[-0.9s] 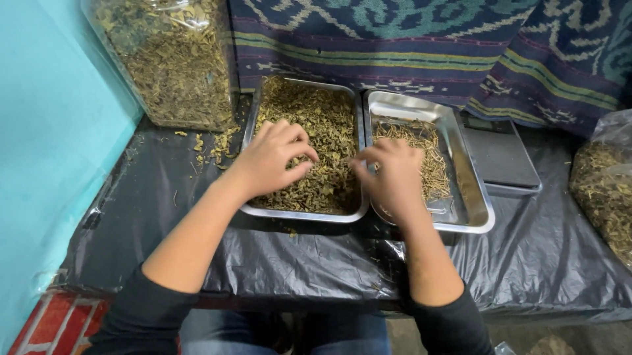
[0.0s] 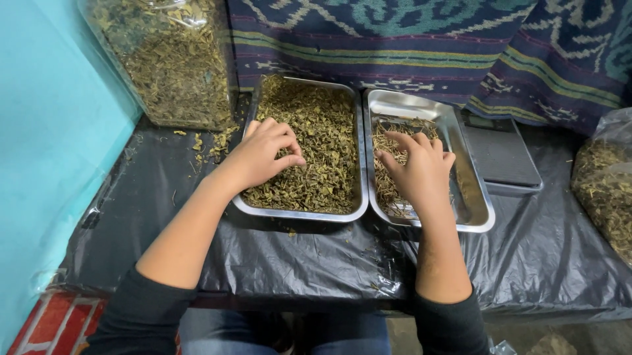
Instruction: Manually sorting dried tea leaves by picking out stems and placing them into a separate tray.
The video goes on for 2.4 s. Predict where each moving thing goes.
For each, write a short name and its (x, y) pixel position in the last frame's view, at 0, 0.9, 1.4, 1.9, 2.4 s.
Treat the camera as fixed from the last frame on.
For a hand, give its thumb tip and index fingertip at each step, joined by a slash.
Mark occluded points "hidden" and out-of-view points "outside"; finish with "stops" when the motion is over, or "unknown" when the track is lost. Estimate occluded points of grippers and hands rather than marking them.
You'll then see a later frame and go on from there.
thin dried tea stem: hidden hidden (304, 188) (305, 187) (333, 167)
left hand: (304, 160)/(295, 162) (284, 177)/(273, 180) (282, 181)/(291, 177) (301, 188)/(297, 187) (314, 156)/(309, 160)
right hand: (379, 154)/(386, 138) (381, 148)/(381, 140) (375, 151)/(374, 141) (370, 153)/(371, 143) (337, 169)/(334, 170)

